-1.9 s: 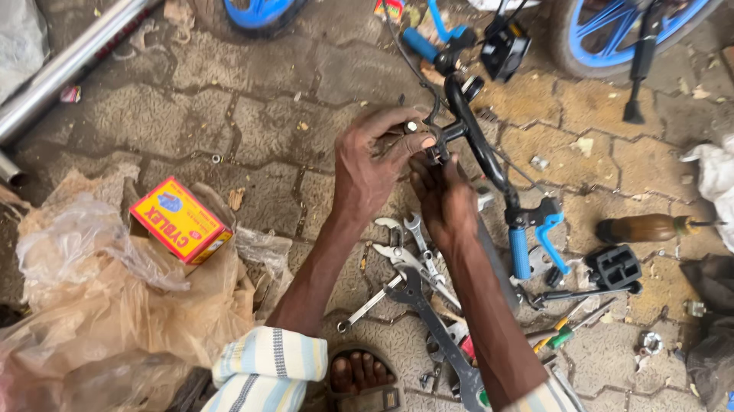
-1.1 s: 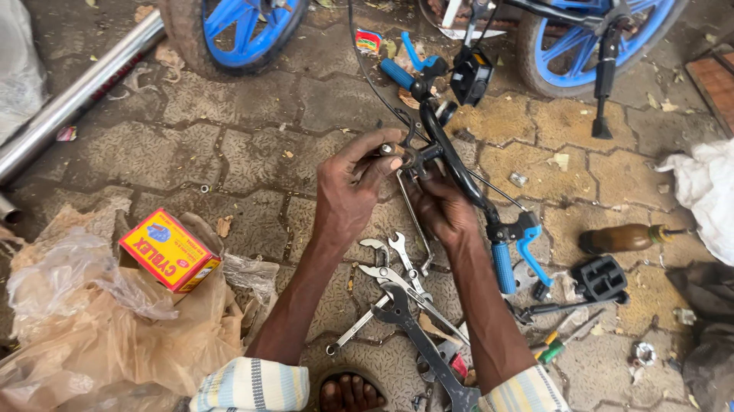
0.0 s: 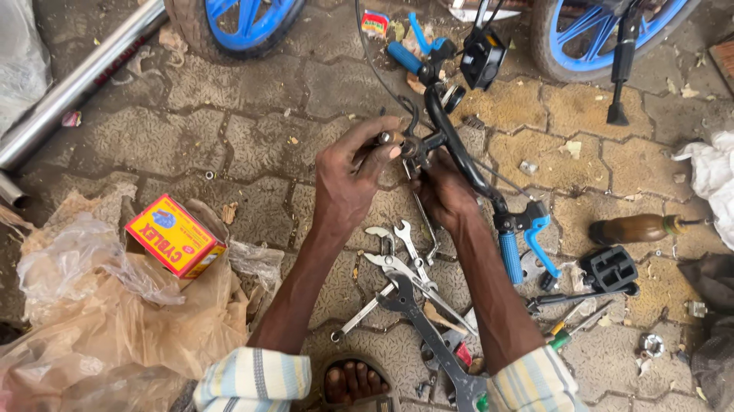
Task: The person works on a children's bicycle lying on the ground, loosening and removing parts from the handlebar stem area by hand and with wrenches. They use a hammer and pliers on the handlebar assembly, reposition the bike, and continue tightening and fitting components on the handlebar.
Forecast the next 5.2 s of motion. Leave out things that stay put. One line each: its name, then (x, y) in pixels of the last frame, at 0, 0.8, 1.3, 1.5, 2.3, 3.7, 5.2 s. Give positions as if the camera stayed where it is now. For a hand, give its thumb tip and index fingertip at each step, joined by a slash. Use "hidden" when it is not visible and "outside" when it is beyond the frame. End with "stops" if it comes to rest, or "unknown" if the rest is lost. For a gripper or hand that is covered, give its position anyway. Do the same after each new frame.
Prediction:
right hand: (424, 153)/(417, 142) (440, 152)/(433, 152) (436, 154)/(432, 148) (424, 149)/(426, 145) (427, 167)/(430, 142) (424, 150)/(423, 153) (439, 155)/(436, 147)

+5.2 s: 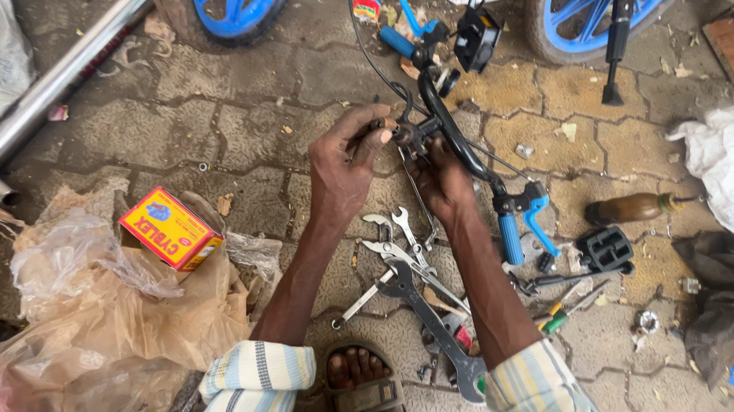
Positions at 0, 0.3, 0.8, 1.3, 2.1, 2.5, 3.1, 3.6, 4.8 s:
black bicycle handlebar with blue grips: (445, 120) (446, 119) (453, 120) (451, 127) (446, 126) (420, 145) (418, 156) (442, 137) (448, 123)
left hand: (390, 132)/(385, 109) (386, 132)/(385, 112) (344, 132)/(355, 129) (367, 128)/(376, 161) (440, 141)/(427, 146) (401, 175)/(397, 192) (406, 161)/(428, 131) (447, 140)/(442, 147) (392, 155)/(416, 152)
right hand: (435, 142)/(431, 134) (439, 143)/(435, 137) (463, 133)/(459, 130) (418, 174)/(406, 178) (424, 267)/(405, 239) (501, 223)/(521, 218) (476, 215)/(494, 197) (462, 234)/(485, 220) (465, 162)/(450, 172)

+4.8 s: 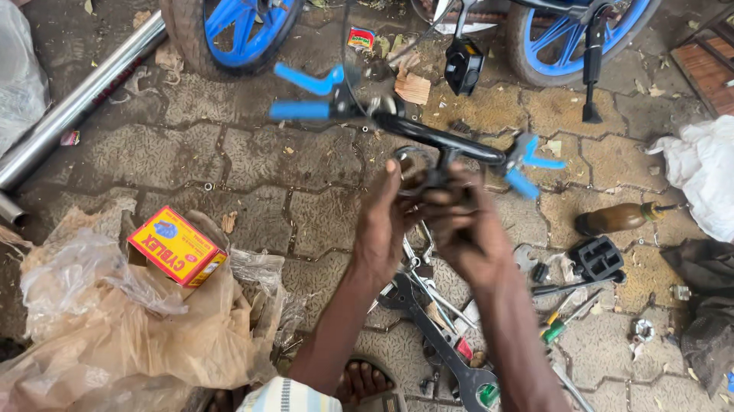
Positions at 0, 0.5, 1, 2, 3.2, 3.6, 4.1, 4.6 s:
black bicycle handlebar with blue grips: (442, 140) (484, 181) (483, 227) (490, 230) (493, 211) (442, 213) (432, 178) (366, 179)
left hand: (389, 170)/(412, 167) (472, 170)/(458, 172) (469, 166)/(462, 172) (470, 152)/(471, 145) (466, 192)/(473, 155) (342, 179)/(363, 168) (341, 164)/(354, 171) (328, 139)/(272, 129)
right hand: (460, 175)/(445, 185) (457, 210)/(447, 205) (462, 259)/(451, 239) (449, 247)/(456, 204) (476, 193)/(482, 157) (424, 206)/(410, 179) (462, 144)/(475, 109) (355, 274)/(357, 240)

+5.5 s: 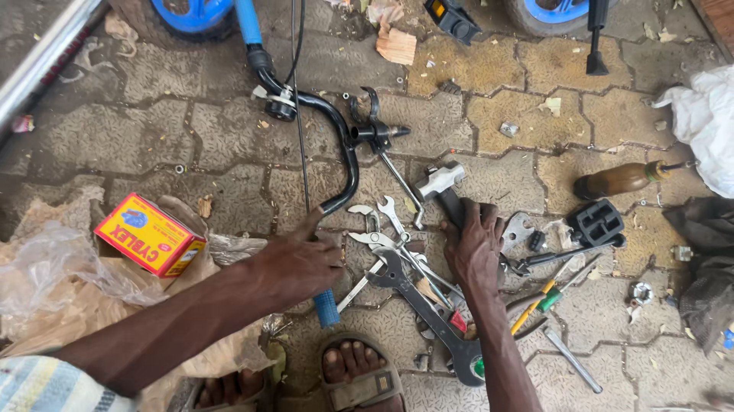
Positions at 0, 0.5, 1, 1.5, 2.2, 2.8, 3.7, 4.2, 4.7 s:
black bicycle handlebar with blue grips: (346, 143) (355, 117) (364, 88) (344, 98) (314, 88) (332, 109) hidden hidden (300, 140)
right hand: (445, 223)/(465, 203) (444, 221)/(463, 202) (444, 226)/(462, 205) (444, 234)/(466, 204) (426, 232)/(445, 205) (440, 230)/(458, 201) outside (730, 194)/outside (727, 199)/outside

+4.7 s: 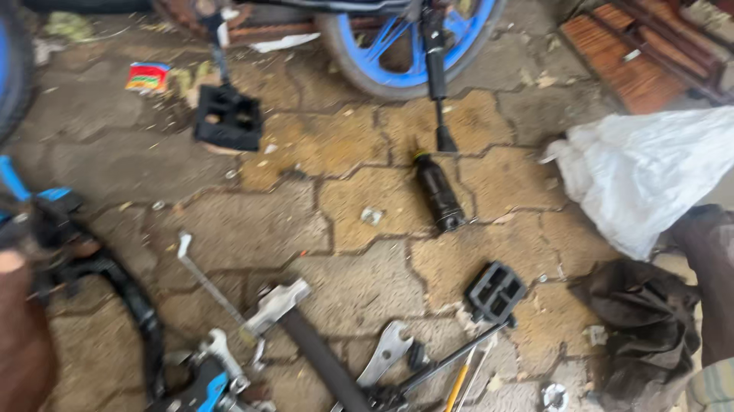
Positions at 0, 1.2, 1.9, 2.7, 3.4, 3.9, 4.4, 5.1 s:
black bicycle handlebar with blue grips: (105, 269) (130, 269) (127, 362) (130, 393) (175, 234) (151, 252) (201, 265) (202, 255)
flat dark metal block: (213, 278) (213, 278) (213, 278) (213, 278) (213, 278) (229, 245) (201, 281) (197, 273)
brown oil bottle with nozzle: (438, 192) (438, 192) (586, 273) (601, 275) (592, 309) stops
left hand: (15, 262)/(37, 241) (33, 207)/(102, 221) (69, 310)/(140, 300) (73, 332)/(152, 320) (220, 194)/(156, 222) (206, 210)/(119, 212) (203, 181)/(233, 202) (220, 168)/(246, 192)
right hand: (660, 231)/(673, 218) (348, 227)/(375, 195) (539, 251)/(571, 235) (568, 264)/(614, 270) (284, 269)/(291, 245) (279, 231)/(309, 207) (251, 246)/(260, 207) (245, 232)/(261, 173)

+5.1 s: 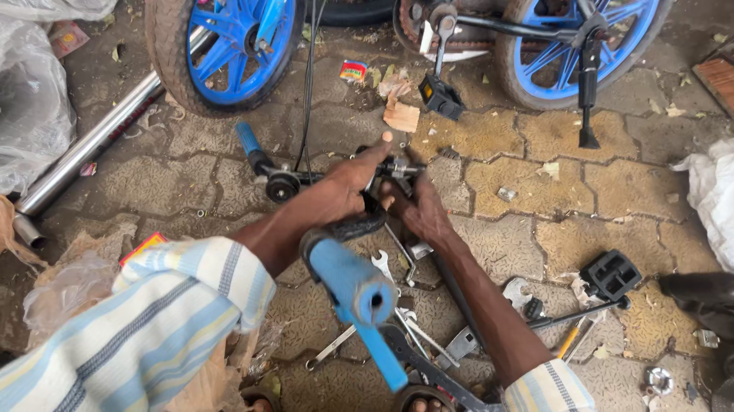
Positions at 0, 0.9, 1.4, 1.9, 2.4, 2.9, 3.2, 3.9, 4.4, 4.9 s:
black bicycle handlebar with blue grips: (356, 200) (369, 189) (380, 196) (392, 130) (390, 166) (392, 135) (403, 153) (374, 144) (380, 151) (384, 148)
flat dark metal block: (399, 188) hidden hidden hidden hidden (412, 192) (413, 193) (408, 181) stops
left hand: (389, 136)/(395, 160) (333, 220)/(353, 200) (390, 257)/(405, 212) (414, 148)/(398, 148) (409, 192)/(402, 164) (406, 138)/(398, 146) (410, 157)/(406, 148) (386, 146)/(383, 140) (393, 167)/(386, 138) (397, 165)/(388, 140)
right hand: (388, 191)/(406, 149) (422, 177)/(408, 172) (422, 190)/(416, 179) (411, 191)/(428, 165) (418, 190)/(429, 168) (415, 200)/(429, 191) (406, 190)/(416, 189) (405, 186)/(422, 175) (410, 190)/(415, 187) (414, 190)/(424, 181)

